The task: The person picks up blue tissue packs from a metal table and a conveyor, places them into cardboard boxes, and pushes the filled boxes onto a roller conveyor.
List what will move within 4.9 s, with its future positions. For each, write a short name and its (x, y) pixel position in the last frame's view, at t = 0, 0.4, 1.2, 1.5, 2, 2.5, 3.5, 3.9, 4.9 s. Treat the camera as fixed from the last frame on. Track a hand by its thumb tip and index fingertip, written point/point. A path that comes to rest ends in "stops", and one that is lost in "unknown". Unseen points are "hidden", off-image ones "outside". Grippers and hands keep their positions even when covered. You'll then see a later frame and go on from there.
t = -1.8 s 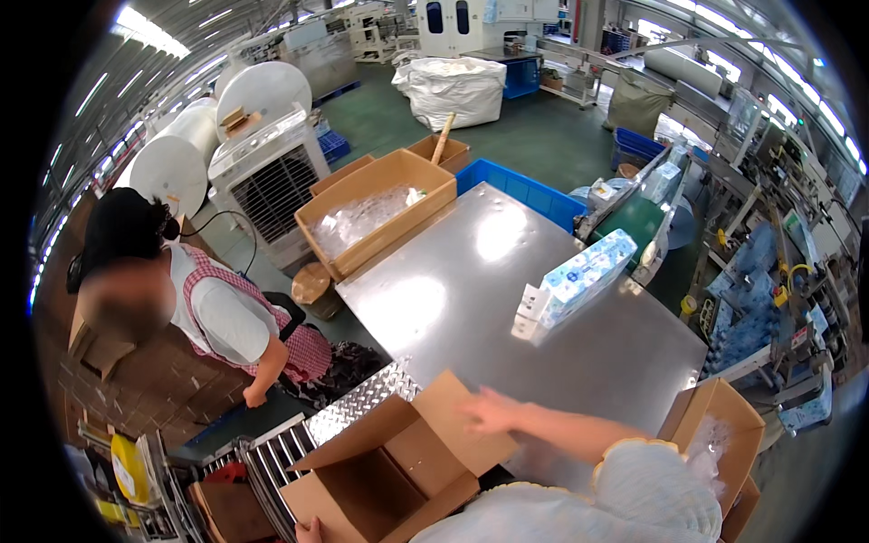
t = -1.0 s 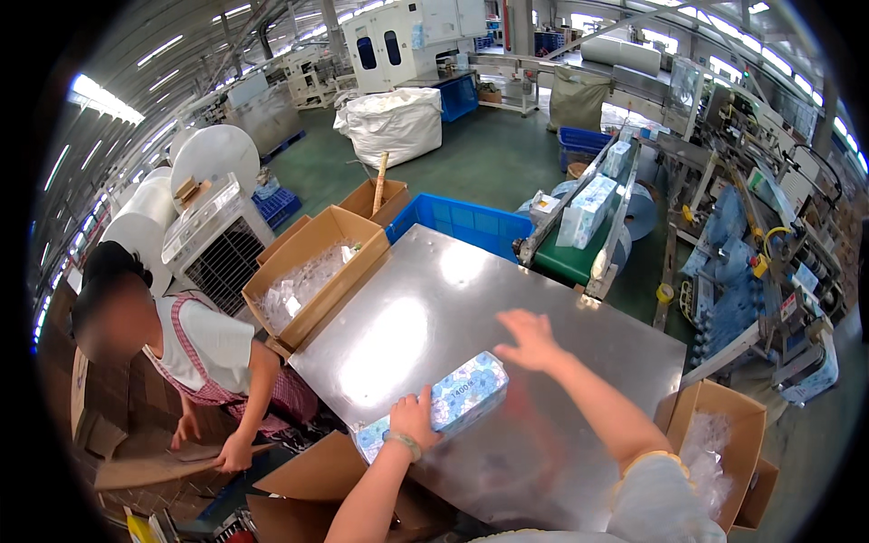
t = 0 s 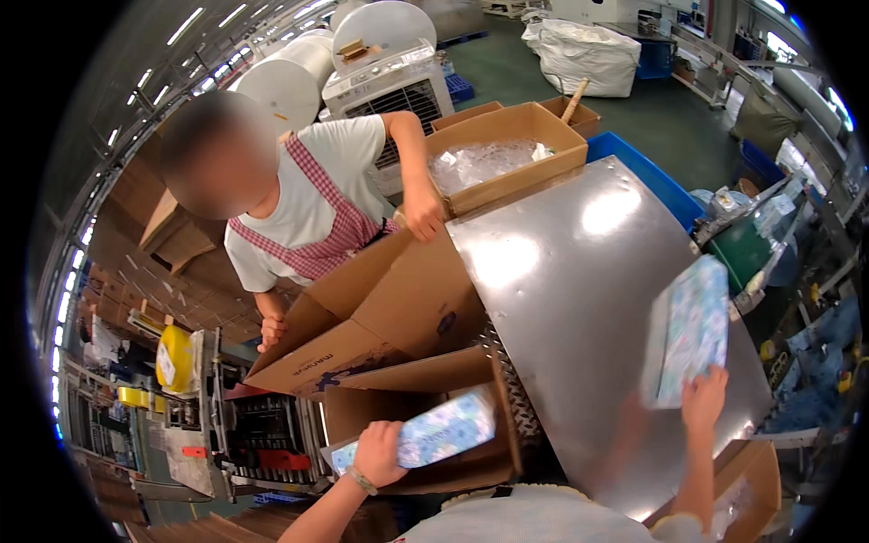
blue floral tissue pack: (421, 434) (493, 451) (479, 467) (494, 455) stops
blue floral tissue pack: (688, 333) (643, 370) (474, 437) (477, 427) stops
blue floral tissue pack: (774, 214) (774, 214) (774, 214) (774, 214) (735, 275) (692, 297) (450, 416) (460, 402) (466, 399)
small clear plastic packet: hidden hidden hidden hidden hidden outside (585, 439) (530, 464) hidden
left hand: (408, 459)/(402, 426) (469, 477)/(484, 442) (457, 490)/(448, 479) (477, 464)/(476, 453) (660, 329)/(665, 302) (612, 337)/(629, 290) (415, 438)/(426, 405) (458, 418)/(464, 389) (438, 431)/(430, 415)
right hand: (687, 388)/(699, 378) (643, 374)/(662, 321) (471, 450)/(461, 430) (614, 390)/(625, 370) (666, 535)/(670, 538) outside (598, 421)/(601, 433) (537, 447)/(545, 456) (559, 372)/(560, 359)

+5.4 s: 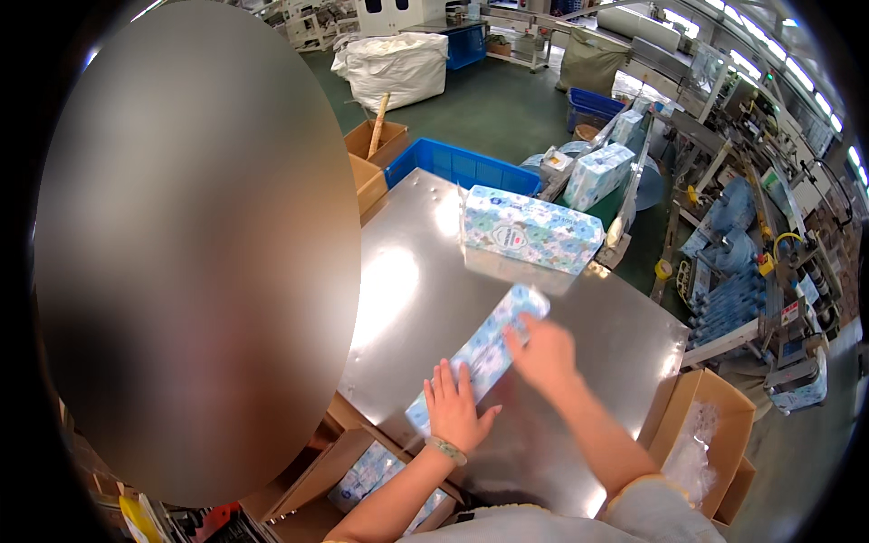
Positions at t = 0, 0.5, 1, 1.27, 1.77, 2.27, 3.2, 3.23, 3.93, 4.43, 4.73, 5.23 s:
brown cardboard box: (356, 486) (356, 486) (356, 486) (356, 486) (356, 486) (356, 486) (356, 486) (356, 486) (356, 486) (363, 520) (349, 521) outside
blue floral tissue pack: (478, 360) (510, 410) (322, 462) (378, 522) (405, 529) (429, 500) stops
blue floral tissue pack: (532, 228) (525, 237) (547, 360) (462, 423) (365, 508) (386, 487) (387, 485) (387, 487) (376, 501) stops
blue floral tissue pack: (626, 128) (626, 128) (626, 128) (626, 128) (626, 128) (552, 240) (561, 358) (550, 364) (341, 481) (348, 485) stops
left hand: (488, 407)/(460, 364) (470, 426)/(492, 392) (358, 518)/(320, 480) outside/(357, 521) (371, 501)/(362, 490) (395, 508)/(357, 483) (402, 507)/(367, 480) (402, 507)/(366, 481) (383, 519)/(354, 499) (347, 526)/(323, 511) outside outside
right hand: (507, 336)/(525, 314) (548, 279)/(565, 228) (554, 361)/(580, 319) (504, 400)/(479, 394) (380, 494)/(366, 488) (512, 239)/(529, 230) (546, 362)/(567, 309) (539, 370)/(560, 318) (369, 489)/(338, 477) (393, 480)/(370, 455) (430, 468)/(422, 452) outside/(306, 535)

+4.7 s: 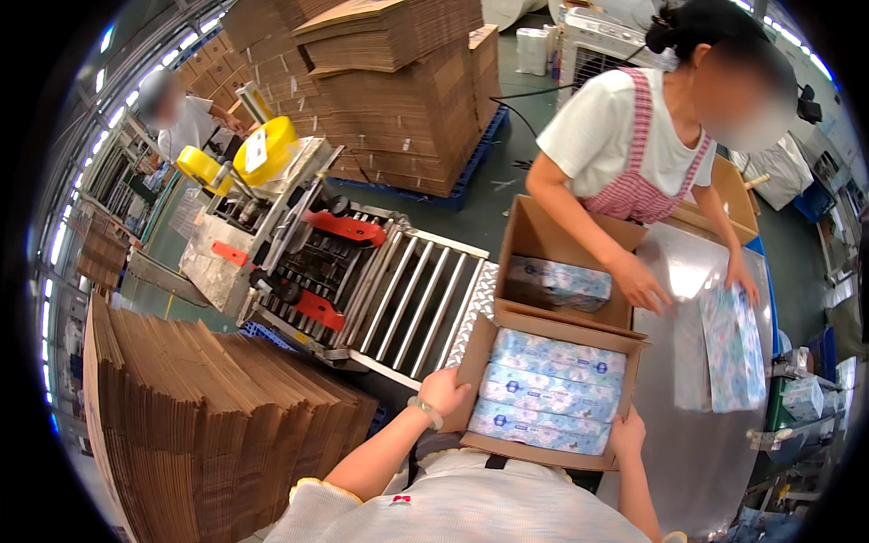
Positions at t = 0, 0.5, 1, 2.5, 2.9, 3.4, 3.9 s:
brown cardboard box: (547, 390) (389, 333) (372, 314) (289, 260) (277, 281) (277, 281) hidden
brown cardboard box: hidden hidden hidden (101, 409) (103, 443) (98, 451) (377, 364)
left hand: (466, 386)/(456, 373) (369, 386)/(376, 346) (415, 302)/(407, 255) (292, 369)/(286, 354) (115, 379)/(102, 359) (88, 411)/(86, 421) (201, 446)/(200, 357)
right hand: (617, 418)/(623, 403) (431, 378)/(451, 348) (449, 366)/(471, 329) (371, 282)/(383, 282) (452, 381)/(451, 393) (506, 374)/(504, 376) (523, 439)/(548, 385)

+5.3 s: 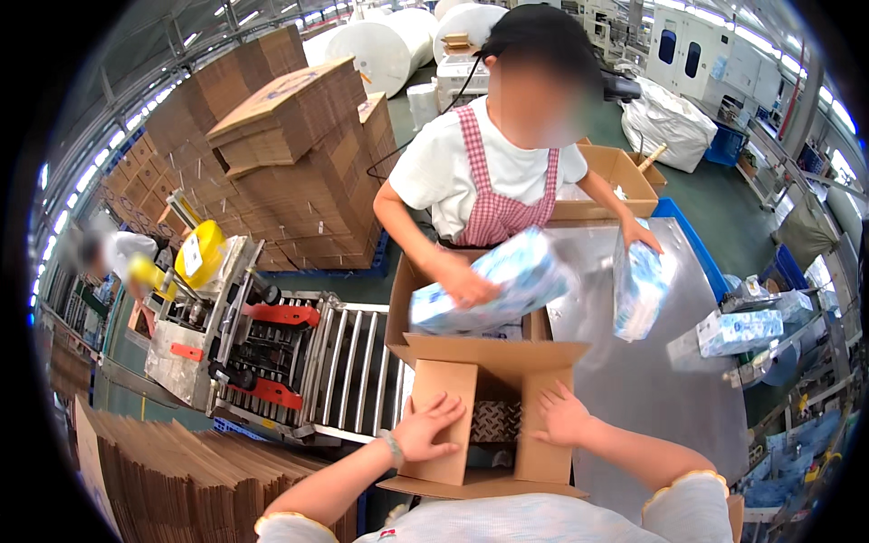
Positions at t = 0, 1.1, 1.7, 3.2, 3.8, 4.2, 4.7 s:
brown cardboard box: (489, 414) (417, 399) (505, 406) (485, 419) (492, 401) (489, 439) (499, 431)
blue floral tissue pack: hidden (779, 321) (779, 321) (664, 393) (661, 358) (470, 386) (490, 439)
left hand: (457, 449)/(462, 406) (298, 391)/(314, 394) (441, 409)/(428, 379) (453, 471)/(452, 467) (458, 455)/(461, 448) (452, 476)/(473, 464) (460, 477)/(476, 464)
right hand: (536, 434)/(539, 400) (491, 407)/(488, 412) (447, 448)/(451, 421) (665, 434)/(678, 422) (659, 388)/(695, 345) (508, 405)/(491, 361) (509, 447)/(494, 429)

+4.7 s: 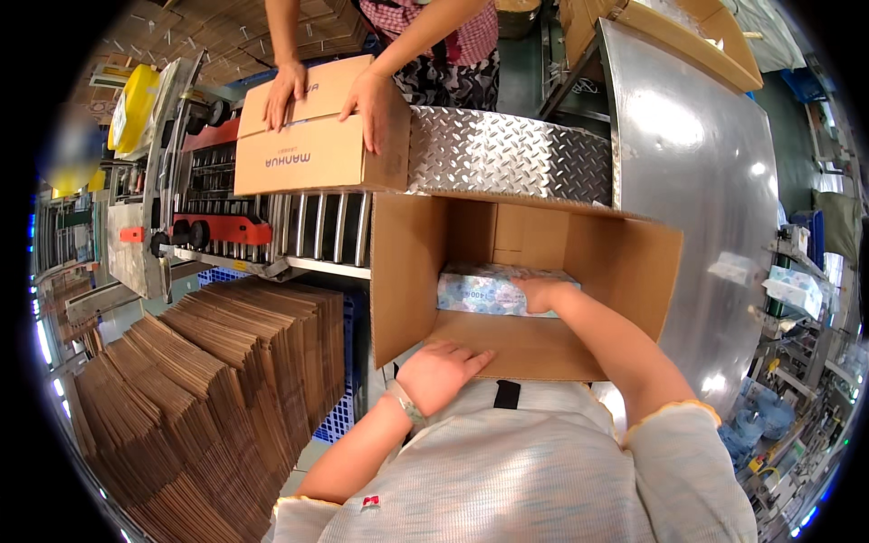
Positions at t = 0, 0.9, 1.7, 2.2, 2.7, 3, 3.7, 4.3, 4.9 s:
brown cardboard box: (516, 285) (498, 260) stops
blue floral tissue pack: (502, 291) (544, 300) (544, 300) (544, 300) hidden hidden hidden hidden hidden
blue floral tissue pack: (794, 289) (776, 278) (810, 311) (701, 222) (449, 272) (500, 290) (504, 299) hidden hidden
blue floral tissue pack: hidden (829, 301) (796, 289) (721, 341) (726, 366) (539, 230) (502, 234) (543, 248) (543, 248)
blue floral tissue pack: hidden hidden (841, 306) (841, 306) (841, 306) (841, 306) (841, 306) (808, 301) (777, 292)
left hand: (464, 370)/(487, 352) (594, 287)/(605, 273) (714, 276)/(758, 252) (561, 303)/(563, 230) (497, 271)/(511, 231) (490, 284)/(506, 252) (501, 273)/(494, 224) (751, 241)/(763, 233) (701, 275)/(739, 236)
right hand: (524, 306)/(508, 275) (754, 283)/(768, 253) (788, 259)/(789, 270) (693, 348)/(722, 343) (680, 387)/(774, 395) (531, 252)/(500, 227) (644, 479)/(645, 489) (580, 466)/(581, 471) (570, 468)/(568, 468)

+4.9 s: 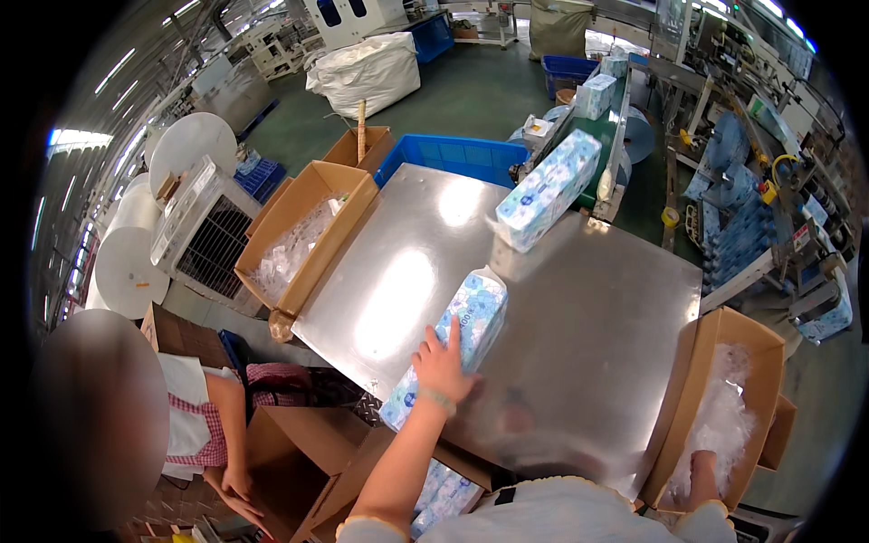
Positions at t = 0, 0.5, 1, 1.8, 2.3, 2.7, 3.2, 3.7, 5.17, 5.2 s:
blue floral tissue pack: (448, 346) (357, 423) outside (423, 498) (423, 501) (433, 495) stops
blue floral tissue pack: (595, 96) (595, 96) (595, 96) (595, 96) (509, 225) (466, 332) (321, 320) (287, 527) (389, 530) (387, 530)
blue floral tissue pack: (615, 62) (615, 62) (615, 62) (615, 62) (615, 62) (615, 62) (546, 199) (540, 369) outside outside
small clear plastic packet: hidden (675, 405) (435, 480) hidden hidden hidden hidden hidden hidden hidden
left hand: (472, 370)/(445, 322) (397, 427)/(334, 371) outside/(300, 532) (431, 502)/(441, 477) (429, 501)/(401, 481) (488, 409)/(467, 365) (428, 409)/(374, 377) outside/(354, 537) (436, 509)/(419, 486) (435, 510)/(417, 488)
right hand: (699, 455)/(697, 456) (681, 399)/(682, 379) (432, 480)/(428, 468) (535, 321)/(532, 298) (520, 236)/(502, 206) (492, 360)/(464, 318) (511, 197)/(533, 182) (558, 366)/(559, 341) (396, 495)/(351, 505) (396, 490)/(355, 499)

